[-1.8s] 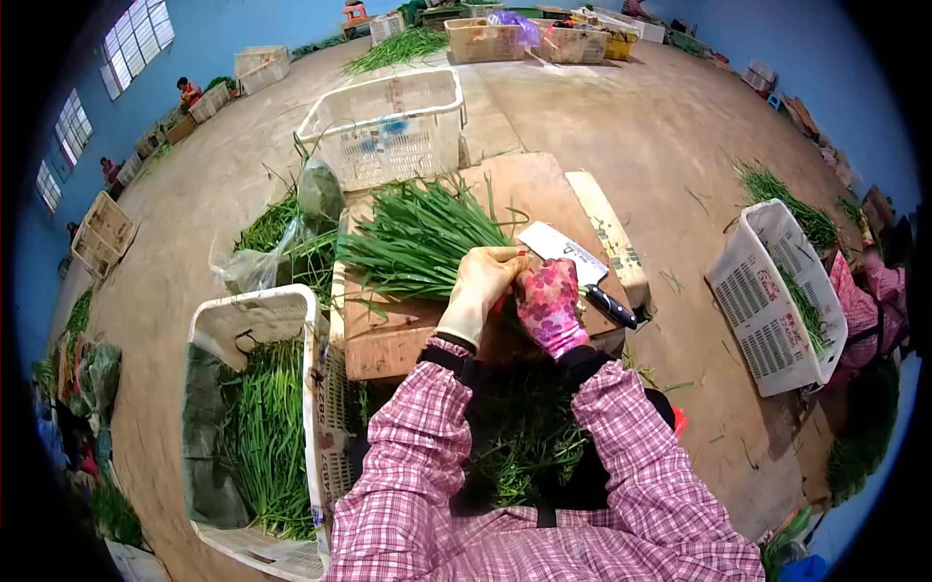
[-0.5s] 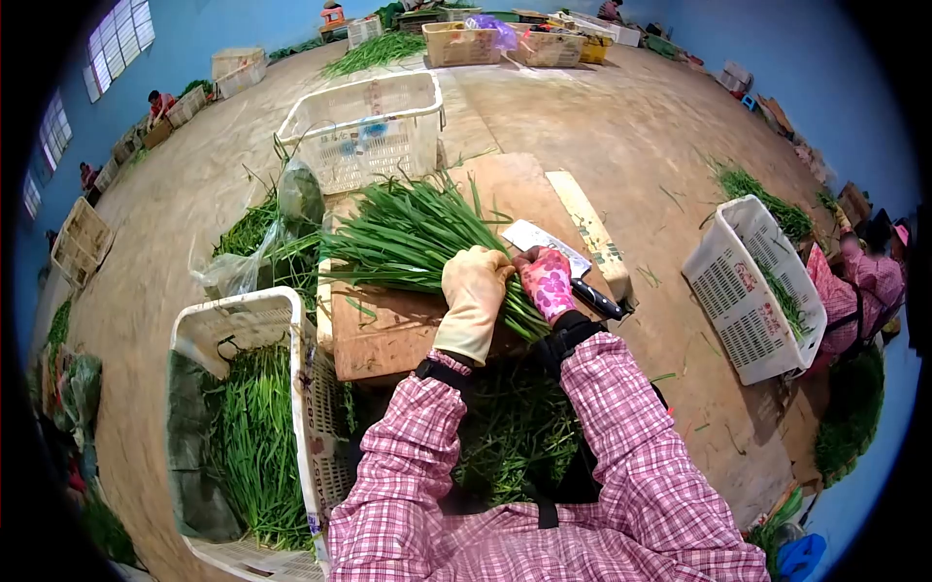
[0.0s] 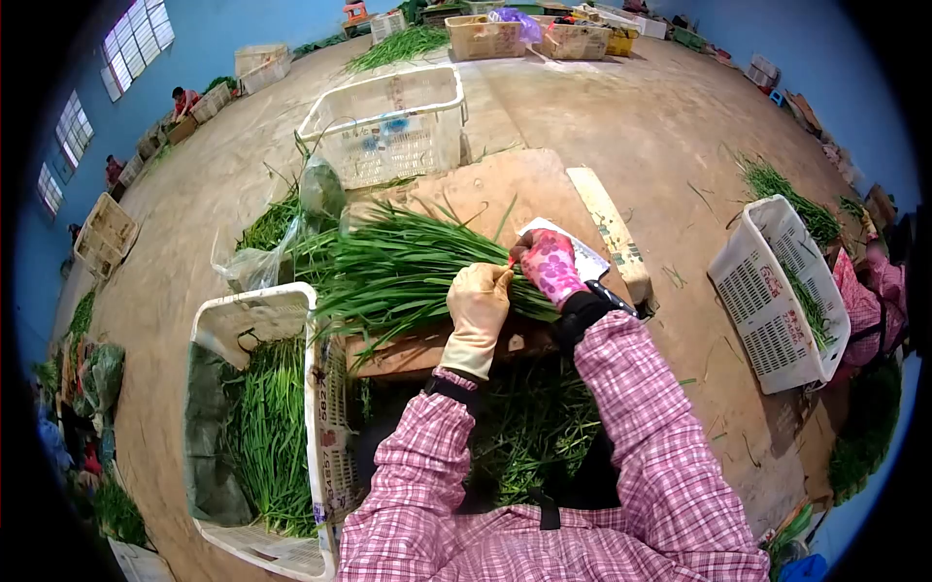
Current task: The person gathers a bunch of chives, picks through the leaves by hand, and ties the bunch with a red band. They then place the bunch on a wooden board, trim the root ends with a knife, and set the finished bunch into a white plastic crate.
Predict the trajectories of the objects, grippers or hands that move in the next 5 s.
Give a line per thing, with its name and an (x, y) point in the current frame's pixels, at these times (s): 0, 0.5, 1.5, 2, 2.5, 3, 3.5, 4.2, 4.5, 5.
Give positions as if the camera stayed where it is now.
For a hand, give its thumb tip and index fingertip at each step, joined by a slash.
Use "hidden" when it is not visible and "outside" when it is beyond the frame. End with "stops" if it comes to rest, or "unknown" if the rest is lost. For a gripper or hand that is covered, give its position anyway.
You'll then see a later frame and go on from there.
red band: (511, 268) (504, 289) (509, 278) (502, 296) (503, 291) (514, 274) (508, 274) (512, 273) (502, 293) (515, 269)
left hand: (510, 272)/(502, 273) (520, 248)/(516, 251) (508, 249)/(501, 251) (503, 278)/(513, 233) (503, 266)/(515, 237) (503, 287)/(513, 275) (500, 290)/(499, 282) (505, 269)/(499, 272) (505, 257)/(504, 254) (507, 285)/(524, 242)
right hand: (513, 252)/(520, 252) (520, 249)/(521, 248) (522, 284)/(523, 281) (512, 265)/(517, 266) (518, 285)/(522, 279) (516, 261)/(504, 252) (527, 267)/(506, 255) (523, 263)/(516, 257) (518, 280)/(516, 276) (608, 294)/(609, 281)

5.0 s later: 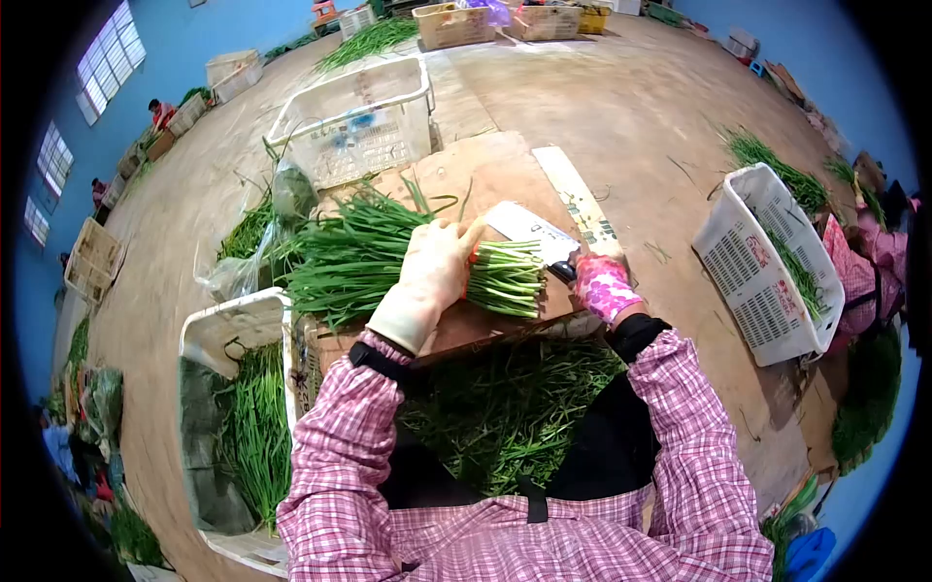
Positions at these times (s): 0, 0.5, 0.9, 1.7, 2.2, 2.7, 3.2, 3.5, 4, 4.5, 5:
bunch of green chives: (393, 259) (404, 260) (397, 261) (394, 269) (400, 272) (396, 265) (360, 265) (348, 254) (369, 273) (377, 278) (368, 282)
cleaver with black handle: (543, 242) (591, 227) (579, 256) (522, 257) (508, 244) (508, 228) (554, 204) (530, 286) (583, 247) (513, 237) (522, 251)
red band: (473, 258) hidden hidden hidden hidden hidden hidden hidden (443, 299) (441, 290) (439, 281)
left hand: (467, 274)/(480, 229) (498, 299)/(509, 211) (499, 282)/(495, 214) (495, 284)/(487, 247) (498, 275)/(489, 250) (498, 279)/(483, 250) (461, 292)/(467, 228) (455, 282)/(455, 215) (475, 298)/(463, 218) (468, 314)/(475, 247) (374, 345)/(358, 304)
right hand: (578, 275)/(579, 262) (589, 277)/(606, 240) (578, 303)/(587, 283) (535, 302)/(550, 314) (519, 290)/(534, 310) (524, 289)/(524, 288) (574, 233)/(580, 231) (559, 308)/(566, 303) (607, 290)/(609, 280) (504, 250)/(504, 219) (479, 284)/(473, 229)

